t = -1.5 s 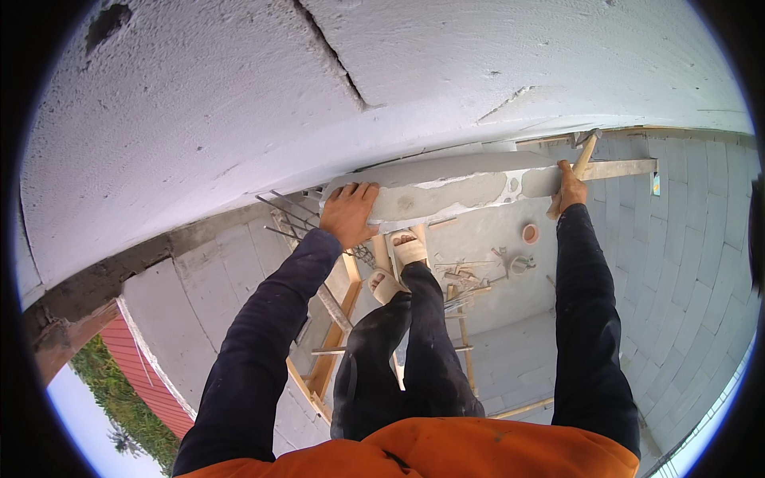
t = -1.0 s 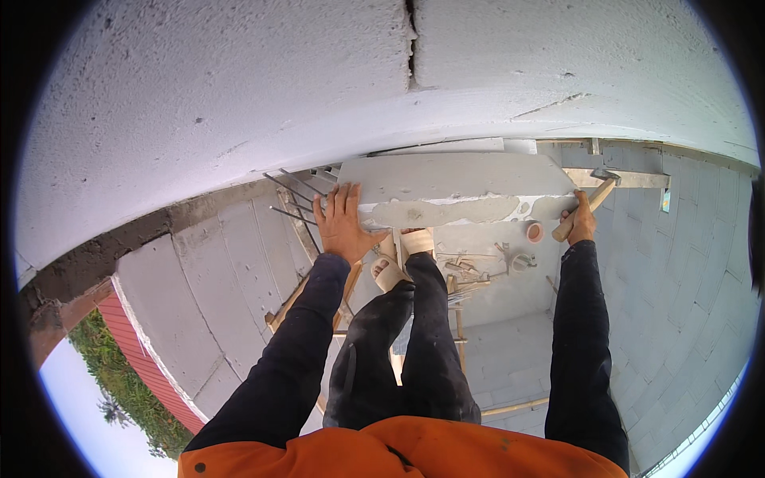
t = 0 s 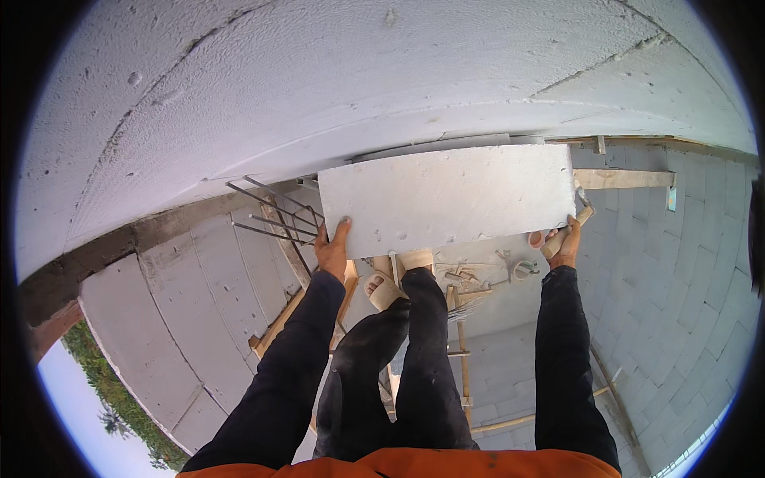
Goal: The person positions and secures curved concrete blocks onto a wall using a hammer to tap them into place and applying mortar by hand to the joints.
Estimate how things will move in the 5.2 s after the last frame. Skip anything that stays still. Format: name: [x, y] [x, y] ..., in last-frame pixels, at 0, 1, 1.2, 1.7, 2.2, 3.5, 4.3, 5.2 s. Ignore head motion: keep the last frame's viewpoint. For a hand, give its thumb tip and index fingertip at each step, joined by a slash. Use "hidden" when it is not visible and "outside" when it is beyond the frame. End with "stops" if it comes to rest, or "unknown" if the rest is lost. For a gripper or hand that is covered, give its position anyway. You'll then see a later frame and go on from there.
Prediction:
wooden-handled hatchet: [576, 220] [564, 246] [549, 286] [224, 389] [84, 361] hidden hidden [43, 310]
white concrete block: [449, 198] [412, 214] stops
left hand: [343, 219]/[336, 216] [322, 327]/[300, 301] [201, 402]/[167, 397] [113, 366]/[99, 355] [75, 310]/[69, 294] [78, 310]/[67, 300] [80, 310]/[69, 301] [74, 319]/[70, 305]
right hand: [568, 212]/[560, 214] [562, 226]/[555, 228] [543, 272]/[535, 287] [275, 434]/[286, 417] [99, 392]/[99, 358] unknown

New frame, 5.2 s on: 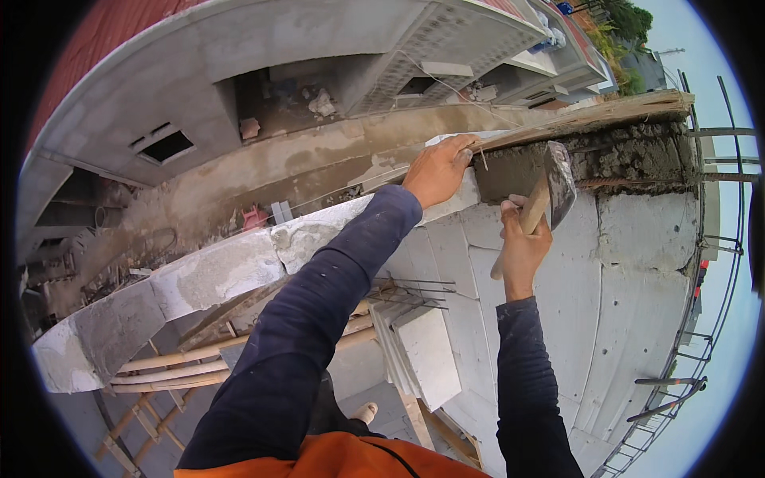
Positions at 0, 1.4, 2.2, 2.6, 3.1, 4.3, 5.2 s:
wooden-handled hatchet: [537, 203] [510, 161] [525, 155] [526, 156] [497, 147] [486, 263] [421, 404]
small metal nail: [483, 159] hidden hidden hidden hidden [407, 179] [698, 330]
left hand: [468, 154]/[470, 139] [471, 153]/[475, 142] [484, 160]/[486, 151] [488, 145]/[486, 146] [483, 136]/[487, 143] [409, 185]/[400, 178] [694, 327]/[695, 315]
right hand: [506, 202]/[511, 205] [486, 169]/[489, 175] [499, 162]/[504, 163] [500, 165]/[505, 159] [482, 155]/[494, 158] [454, 270]/[454, 267] [410, 415]/[410, 413]

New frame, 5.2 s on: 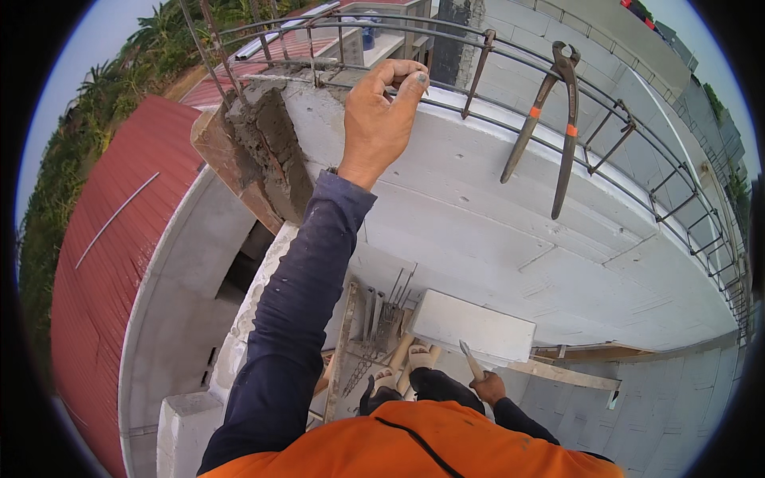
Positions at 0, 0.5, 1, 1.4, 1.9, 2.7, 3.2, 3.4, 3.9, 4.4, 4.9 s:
wooden-handled hatchet: [476, 368] [484, 347] [447, 334] [289, 363] [263, 383] [259, 389] [184, 363] [173, 371] [169, 370] [245, 375] [513, 375]
white concrete block: [188, 435] [188, 435] [188, 435] [188, 435] [188, 435] [188, 435] [187, 433] [182, 433] [179, 429] [249, 437] [407, 393]
left hand: [427, 83]/[423, 77] [457, 111]/[450, 93] [232, 451]/[198, 445] [199, 437]/[160, 412] [197, 431]/[163, 413] [197, 430]/[160, 405] [190, 468]/[161, 444] [191, 469]/[163, 446] [179, 461]/[153, 438] outside/[211, 461] [382, 417]/[383, 387]
right hand: [471, 384]/[477, 382] [481, 365]/[486, 364] [461, 345]/[457, 340] [304, 380]/[309, 376] [265, 399]/[275, 395] [266, 403]/[277, 402] [203, 393]/[197, 368] [199, 408]/[190, 377] [197, 410]/[188, 380] [285, 439]/[275, 385] [493, 410]/[508, 392]

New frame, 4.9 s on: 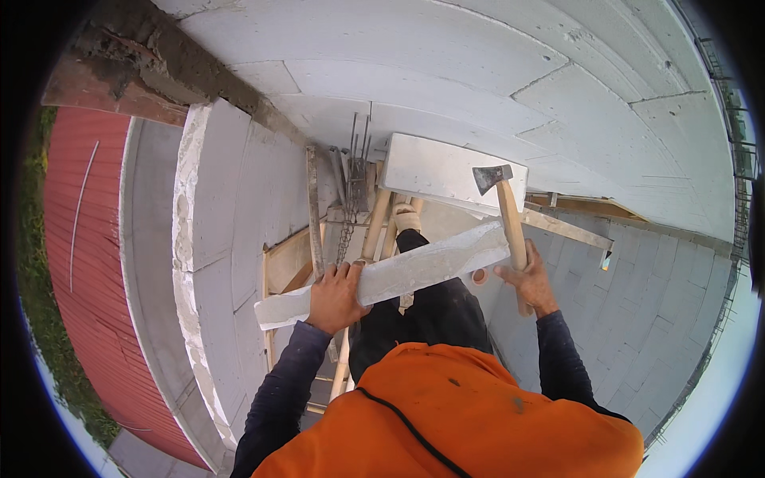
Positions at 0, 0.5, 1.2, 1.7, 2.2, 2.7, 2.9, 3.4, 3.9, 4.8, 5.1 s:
wooden-handled hatchet: [510, 223] [491, 244] [500, 231] [506, 225] [506, 224] [517, 218] [509, 243] [432, 221] [415, 190] [288, 330] [246, 440]
white concrete block: [388, 275] [457, 199] [470, 177] [469, 171] [463, 168] [451, 164] [433, 162] stops
left hand: [369, 306]/[357, 268] [447, 217]/[457, 187] [476, 183]/[480, 164] [475, 176]/[485, 152] [444, 162]/[440, 145] [379, 172]/[359, 172] [363, 227]/[355, 224] [218, 347]/[189, 352] [213, 346]/[191, 347] [444, 377]/[436, 379] [302, 468]/outside
right hand: [497, 271]/[508, 245] [509, 244]/[500, 239] [511, 218]/[501, 219] [504, 208]/[497, 213] [500, 207]/[496, 214] [513, 205]/[505, 210] [504, 230]/[502, 237] [444, 236]/[447, 228] [428, 203]/[432, 195] [303, 324]/[298, 313] [261, 444]/[266, 433]

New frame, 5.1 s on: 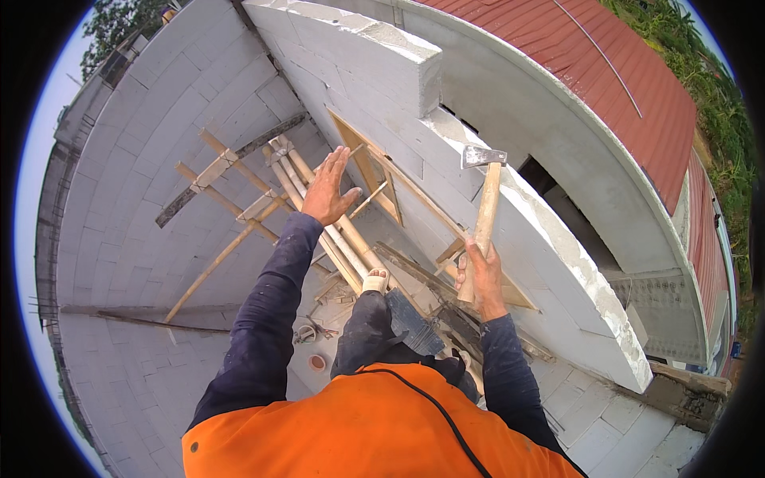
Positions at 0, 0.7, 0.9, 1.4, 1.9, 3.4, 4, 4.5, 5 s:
wooden-handled hatchet: [486, 213] [419, 161] [418, 159] [503, 100] [505, 107] [426, 256] [282, 373] [275, 392] [314, 468]
white concrete block: [397, 62] [397, 62] [397, 62] [390, 56] [373, 57] [314, 124] [293, 229] [331, 291] [399, 406]
left hand: [357, 191]/[346, 149] [385, 72]/[408, 37] [385, 73]/[409, 37] [361, 61]/[394, 27] [305, 40]/[335, 8] [262, 56]/[289, 32] [294, 139]/[327, 142] [358, 218]/[395, 243] [449, 356]/[484, 382]
right hand: [474, 235]/[468, 240] [397, 167]/[392, 181] [398, 161]/[393, 175] [455, 109]/[489, 109] [470, 123]/[486, 126] [384, 262]/[399, 245] [262, 354]/[278, 349] [261, 374]/[278, 373] [301, 452]/[318, 452]

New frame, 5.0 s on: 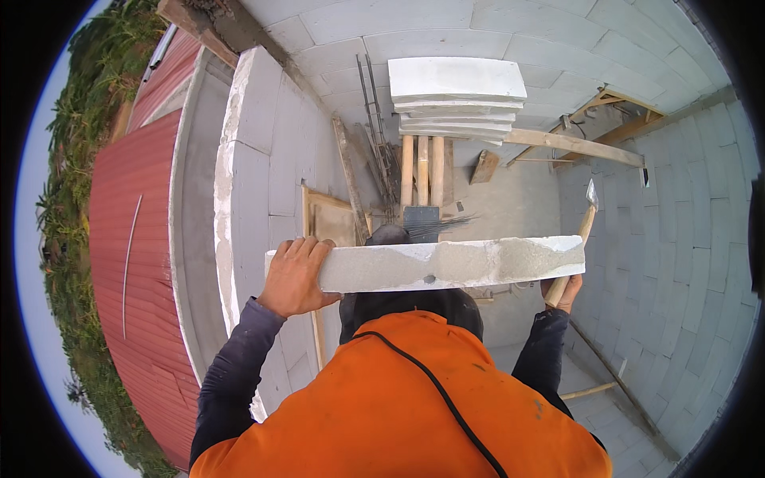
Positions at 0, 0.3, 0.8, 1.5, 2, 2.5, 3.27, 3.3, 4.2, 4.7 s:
wooden-handled hatchet: [582, 233] [610, 198] [584, 123] [552, 95] [547, 95] [545, 88] [545, 87] [545, 87] [399, 347] [320, 381]
white concrete block: [428, 265] [457, 193] [467, 94] [463, 70] [462, 70] [461, 68] [453, 70] [454, 70] [486, 75] hidden
left hand: [336, 295]/[329, 246] [361, 212]/[362, 163] [401, 100]/[401, 75] [414, 65]/[411, 53] [416, 67]/[411, 53] [417, 68]/[411, 56] [396, 84]/[380, 86] [398, 84]/[382, 88] [485, 103]/[490, 82] [536, 276]/[556, 270]
right hand: [576, 261]/[563, 246] [601, 226]/[589, 210] [582, 136]/[572, 133] [549, 85]/[542, 89] [544, 87]/[539, 92] [542, 85]/[538, 89] [540, 81]/[536, 86] [539, 80]/[535, 85] [396, 328]/[387, 327] [325, 361]/[320, 358]

